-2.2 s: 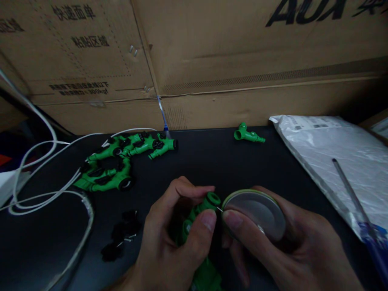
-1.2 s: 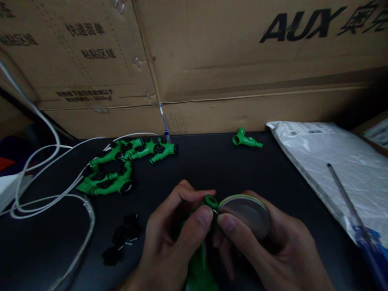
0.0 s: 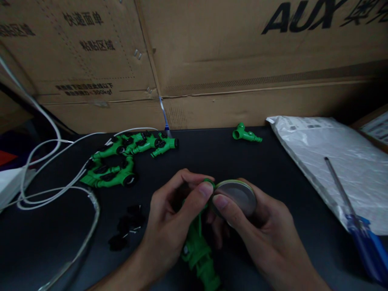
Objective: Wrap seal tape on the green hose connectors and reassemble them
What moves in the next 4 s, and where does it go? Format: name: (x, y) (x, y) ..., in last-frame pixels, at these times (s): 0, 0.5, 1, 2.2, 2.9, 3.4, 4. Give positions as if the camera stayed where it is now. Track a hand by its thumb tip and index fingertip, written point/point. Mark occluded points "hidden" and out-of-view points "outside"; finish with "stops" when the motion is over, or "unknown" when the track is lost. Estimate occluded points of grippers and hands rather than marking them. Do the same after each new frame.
green Y-shaped hose connector body: (198, 234) (194, 234) (192, 228) stops
left hand: (213, 181)/(215, 189) (213, 177)/(213, 187) (203, 180)/(213, 187) (220, 191)/(222, 186) (216, 192)/(211, 187) (217, 189)/(213, 185) (215, 182)/(212, 182)

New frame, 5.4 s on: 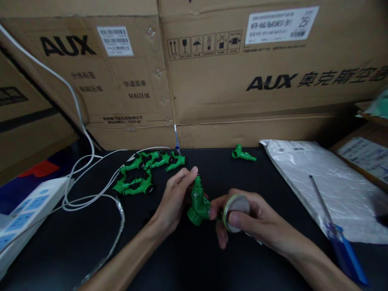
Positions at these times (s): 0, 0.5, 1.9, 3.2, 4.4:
green Y-shaped hose connector body: (199, 205) (215, 198) (227, 191) (214, 208) (214, 209)
round metal jar lid: (236, 212) (258, 198) (261, 191) (242, 192) (246, 196)
left hand: (200, 168)/(193, 183) (211, 179)/(207, 187) (207, 183)/(210, 169) (221, 189)/(222, 188) (223, 189)/(220, 192)
right hand: (226, 217)/(215, 216) (261, 194)/(257, 202) (258, 187)/(248, 189) (219, 195)/(229, 203) (223, 200)/(234, 212)

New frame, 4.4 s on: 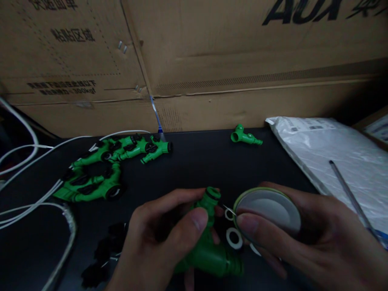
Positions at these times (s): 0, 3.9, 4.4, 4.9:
green Y-shaped hose connector body: (206, 241) (198, 264) (180, 246) (185, 222)
round metal jar lid: (267, 213) (252, 231) (237, 233) (238, 224)
left hand: (223, 204)/(217, 200) (216, 204)/(217, 208) (178, 170)/(178, 189) (175, 162)/(176, 179)
right hand: (223, 222)/(243, 240) (215, 223)/(221, 248) (201, 235)/(204, 247) (212, 228)/(215, 237)

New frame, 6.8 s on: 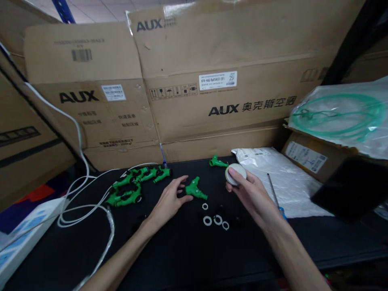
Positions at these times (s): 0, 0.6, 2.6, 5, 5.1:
green Y-shaped hose connector body: (195, 190) (213, 172) (224, 167) stops
round metal jar lid: (236, 174) (251, 242) (249, 199) stops
blue-handled screwdriver: (278, 206) (278, 206) hidden (171, 171) (160, 172)
green Y-shaped hose connector with black valves: (161, 174) (161, 174) (184, 227) (180, 232) (181, 234)
left hand: (191, 197)/(190, 179) (213, 176)/(210, 169) (170, 224)/(184, 225) (188, 233)/(188, 226) (186, 233)/(186, 226)
right hand: (229, 169)/(228, 175) (242, 240)/(241, 232) unknown

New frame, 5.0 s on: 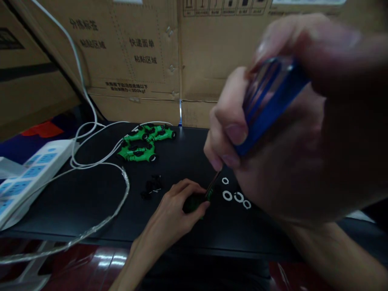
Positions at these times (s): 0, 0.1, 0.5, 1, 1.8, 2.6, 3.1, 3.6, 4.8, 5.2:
blue-handled screwdriver: hidden (244, 121) hidden (204, 100) hidden hidden hidden hidden hidden (222, 79)
left hand: (206, 203)/(206, 197) (204, 203)/(205, 196) (199, 201)/(203, 197) (200, 203)/(203, 197) (199, 203)/(202, 194) (206, 206)/(206, 196) (206, 205)/(205, 196) (203, 204)/(203, 195) (195, 197)/(205, 195) (197, 197)/(202, 191)

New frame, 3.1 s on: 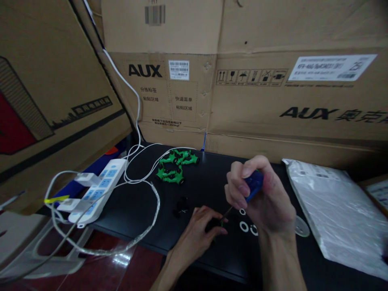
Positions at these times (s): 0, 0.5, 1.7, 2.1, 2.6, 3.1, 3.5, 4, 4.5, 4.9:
blue-handled screwdriver: (247, 190) (256, 192) (252, 190) (250, 188) (244, 191) (252, 194) (258, 197) (263, 199) (285, 202) (330, 231)
left hand: (226, 232)/(225, 223) (223, 230)/(224, 222) (217, 223)/(225, 223) (219, 223)/(223, 218) (215, 221)/(222, 219) (215, 219)/(218, 222) (219, 223)/(216, 219) (216, 231)/(220, 223) (214, 228)/(217, 222) (216, 228)/(223, 221)
right hand: (266, 173)/(247, 180) (273, 172)/(253, 191) (259, 189)/(248, 177) (229, 190)/(237, 180) (214, 204)/(220, 181) (214, 208)/(222, 184) (216, 214)/(226, 189) (228, 203)/(231, 195) (249, 185)/(250, 192) (321, 191)/(310, 208)

